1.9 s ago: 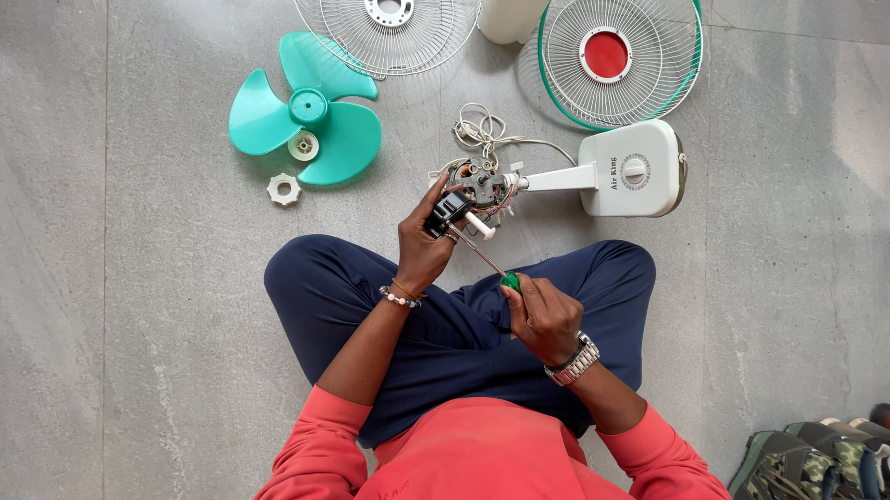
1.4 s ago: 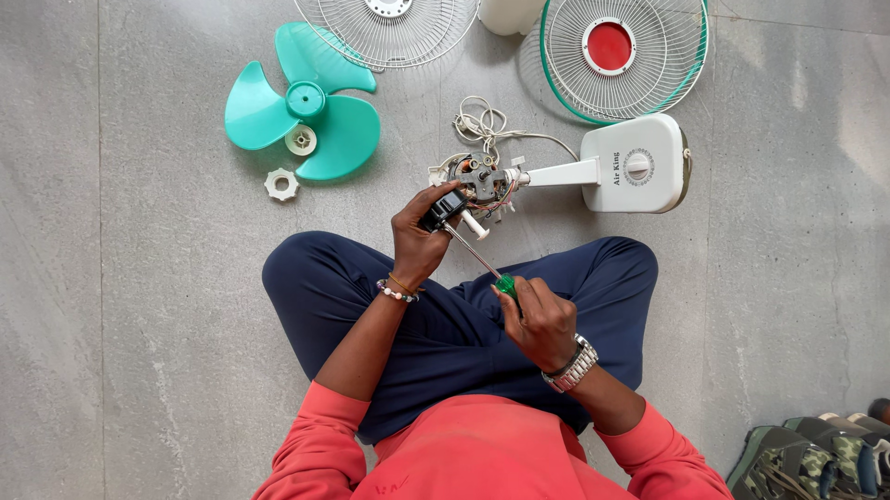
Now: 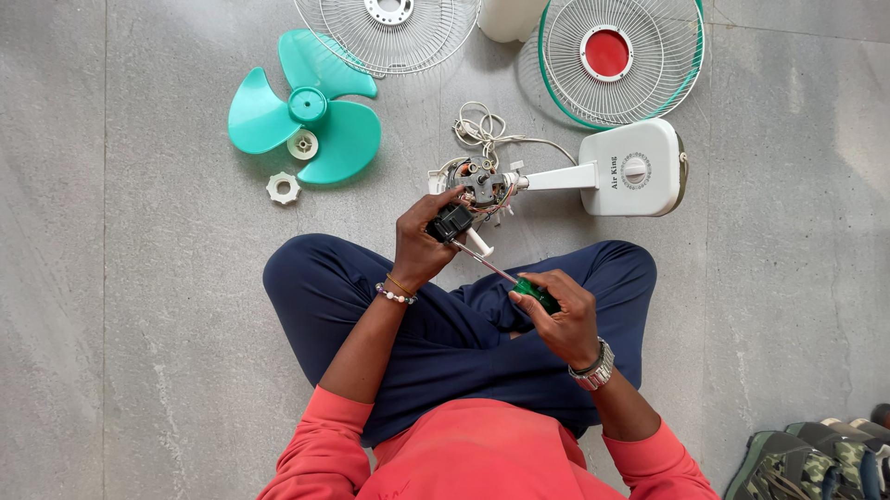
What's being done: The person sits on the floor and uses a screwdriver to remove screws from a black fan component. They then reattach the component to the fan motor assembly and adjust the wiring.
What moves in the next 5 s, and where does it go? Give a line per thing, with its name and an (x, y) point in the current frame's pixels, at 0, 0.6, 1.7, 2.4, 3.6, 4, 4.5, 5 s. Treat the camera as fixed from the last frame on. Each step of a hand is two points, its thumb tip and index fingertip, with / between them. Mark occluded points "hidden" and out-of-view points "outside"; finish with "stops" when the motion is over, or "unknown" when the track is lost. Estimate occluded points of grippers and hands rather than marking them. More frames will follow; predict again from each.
green-handled screwdriver: (506, 276) (498, 277) (495, 286) (499, 281) (493, 295) (533, 258) (529, 273) (523, 273)
black fan gearbox with white knob shaft: (451, 224) (445, 222) (448, 225) (448, 226) (455, 229) (433, 215) (439, 224) (443, 228)
left hand: (464, 231)/(461, 190) (470, 229)/(466, 194) (470, 232)/(466, 198) (474, 237)/(469, 201) (469, 236)/(472, 204) (451, 222)/(446, 192) (421, 203)/(456, 201) (428, 209)/(457, 209)
right hand: (514, 296)/(523, 278) (505, 293)/(516, 269) (515, 287)/(498, 307) (506, 293)/(518, 275) (512, 294)/(496, 321) (548, 274)/(526, 281) (539, 293)/(548, 272) (535, 289)/(541, 274)

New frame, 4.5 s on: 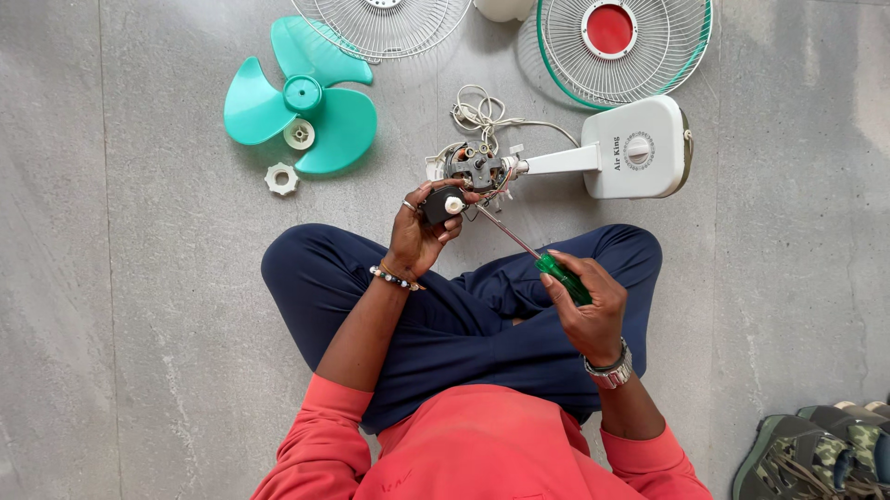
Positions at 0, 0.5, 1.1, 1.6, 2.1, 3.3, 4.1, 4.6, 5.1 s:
green-handled screwdriver: (534, 254) (527, 254) (514, 255) (520, 248) (519, 259) (528, 251) (471, 235) (465, 245) (465, 245)
black fan gearbox with white knob shaft: (444, 206) (448, 210) (447, 212) (442, 208) (447, 212) (437, 189) (430, 174) (435, 182) (453, 204)
left hand: (425, 184)/(460, 182) (432, 190)/(462, 190) (446, 196)/(461, 195) (447, 197)/(457, 191) (452, 199)/(462, 194) (412, 178)/(435, 173) (399, 165)/(436, 159) (414, 173)/(432, 160) (450, 218)/(458, 173)
right hand: (545, 274)/(554, 253) (541, 270)/(547, 255) (523, 269)/(529, 255) (528, 259)/(532, 251) (522, 272)/(530, 255) (517, 270)/(520, 267) (479, 244)/(484, 233) (478, 247)/(481, 235) (475, 254)/(479, 237)

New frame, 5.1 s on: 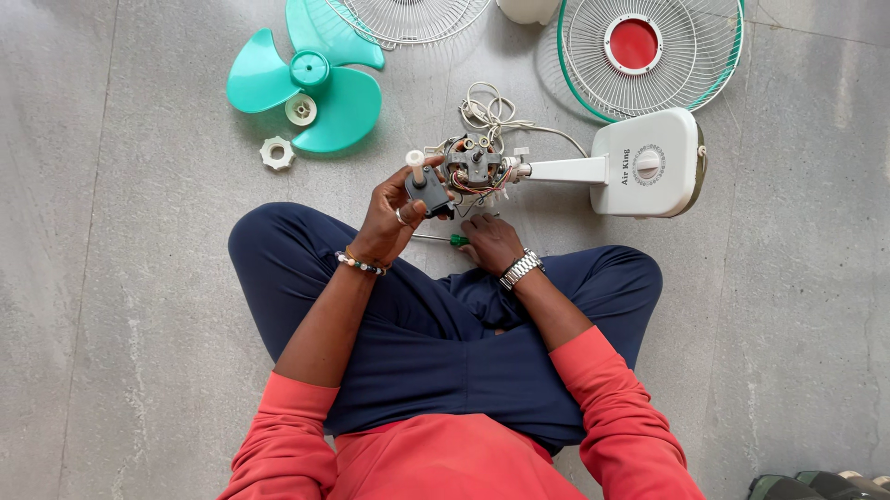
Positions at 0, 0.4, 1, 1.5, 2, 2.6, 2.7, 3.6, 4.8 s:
black fan gearbox with white knob shaft: (428, 192) (432, 198) (494, 146) (494, 148) (494, 152) (498, 149) (498, 153) (524, 148) (564, 158)
left hand: (421, 205)/(439, 161) (443, 227)/(433, 172) (471, 146)/(486, 124) (465, 125)/(469, 100) (465, 133)/(471, 112) (474, 148)/(476, 106) (477, 175)/(481, 117) (471, 150)/(480, 124) (456, 125)/(459, 94)
right hand: (462, 249)/(467, 233) (482, 230)/(490, 216) (522, 135)/(518, 124) (521, 139)/(517, 130) (520, 141)/(516, 134) (522, 142)/(520, 133) (523, 145)/(520, 135) (511, 172)/(531, 120) (558, 186)/(573, 135)

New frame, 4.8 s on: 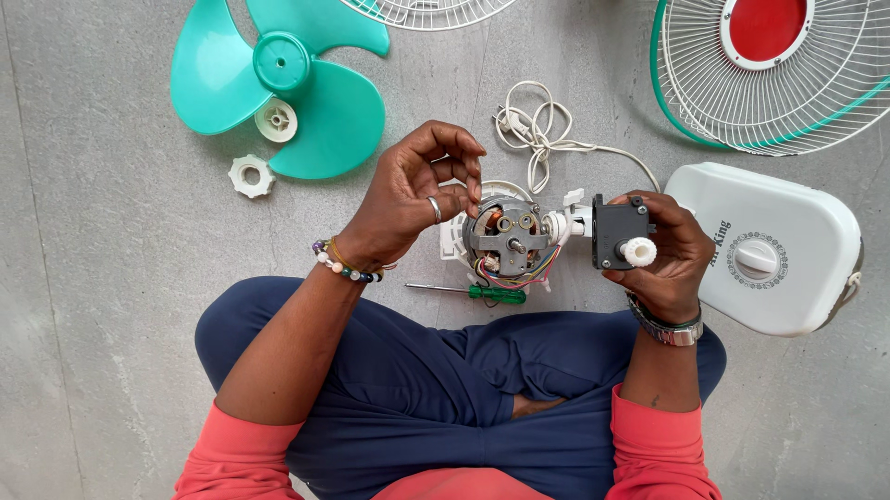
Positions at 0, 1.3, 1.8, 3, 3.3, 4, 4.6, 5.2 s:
black fan gearbox with white knob shaft: (620, 235) (601, 236) (603, 236) (601, 238) (601, 239) (608, 226) (533, 179) (455, 119)
left hand: (470, 206)/(477, 155) (490, 241)/(501, 207) (493, 241)/(498, 216) (486, 235)/(501, 211) (488, 236)/(502, 214) (500, 233)/(503, 183) (504, 224)/(510, 175) (423, 146)/(424, 106)
right hand: (605, 273)/(640, 203) (587, 274)/(621, 195) (589, 276)/(623, 197) (587, 277)/(621, 198) (586, 279)/(621, 199) (588, 266)/(631, 188) (549, 246)/(592, 181) (525, 236)/(529, 209)

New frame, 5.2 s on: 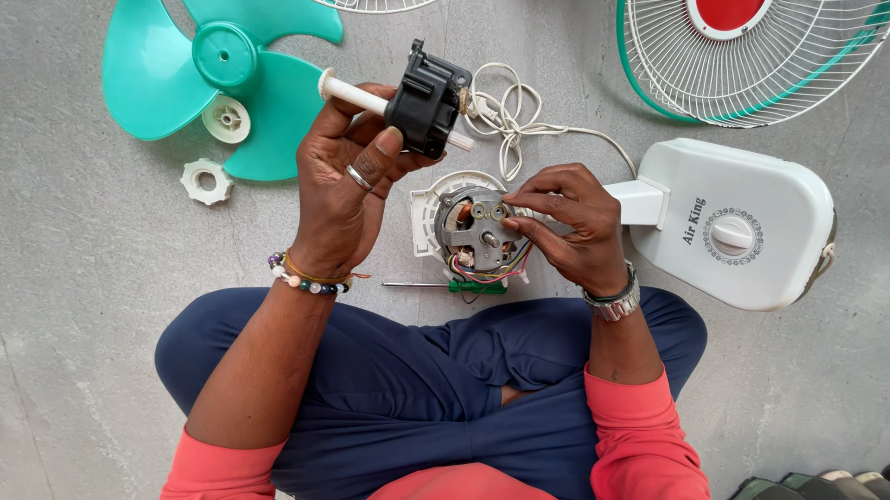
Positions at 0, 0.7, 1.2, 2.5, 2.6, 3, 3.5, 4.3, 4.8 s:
black fan gearbox with white knob shaft: (427, 107) (442, 111) (447, 119) (447, 122) (447, 121) (449, 123) (501, 216) (526, 228) (529, 246)
left hand: (393, 139)/(391, 93) (409, 145)/(409, 102) (415, 153)/(416, 110) (415, 153)/(418, 111) (415, 153)/(418, 111) (415, 154)/(420, 110) (463, 216)/(492, 179) (502, 280)/(502, 229) (420, 204)/(430, 173)
right hand: (510, 225)/(512, 197) (503, 222)/(503, 200) (502, 222)/(504, 200) (503, 223)/(499, 199) (503, 223)/(499, 199) (532, 202)/(536, 184) (536, 257)/(578, 192) (507, 278)/(559, 202) (531, 277)/(544, 215)

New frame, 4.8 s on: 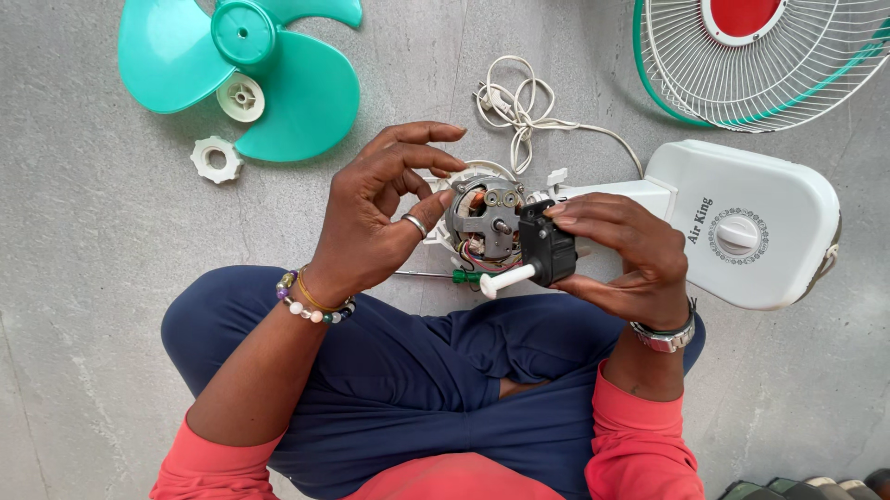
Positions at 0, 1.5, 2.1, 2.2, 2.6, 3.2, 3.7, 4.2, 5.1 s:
black fan gearbox with white knob shaft: (548, 247) (503, 230) stops
left hand: (444, 201)/(457, 171) (461, 270)/(472, 253) (465, 269)/(467, 250) (473, 272)/(468, 248) (455, 239)/(466, 176) (466, 247)/(486, 174) stops
right hand: (547, 277)/(565, 218) (501, 274)/(523, 223) (511, 276)/(534, 204) (508, 278)/(532, 201) (501, 285)/(528, 197) (499, 269)/(520, 191) stops

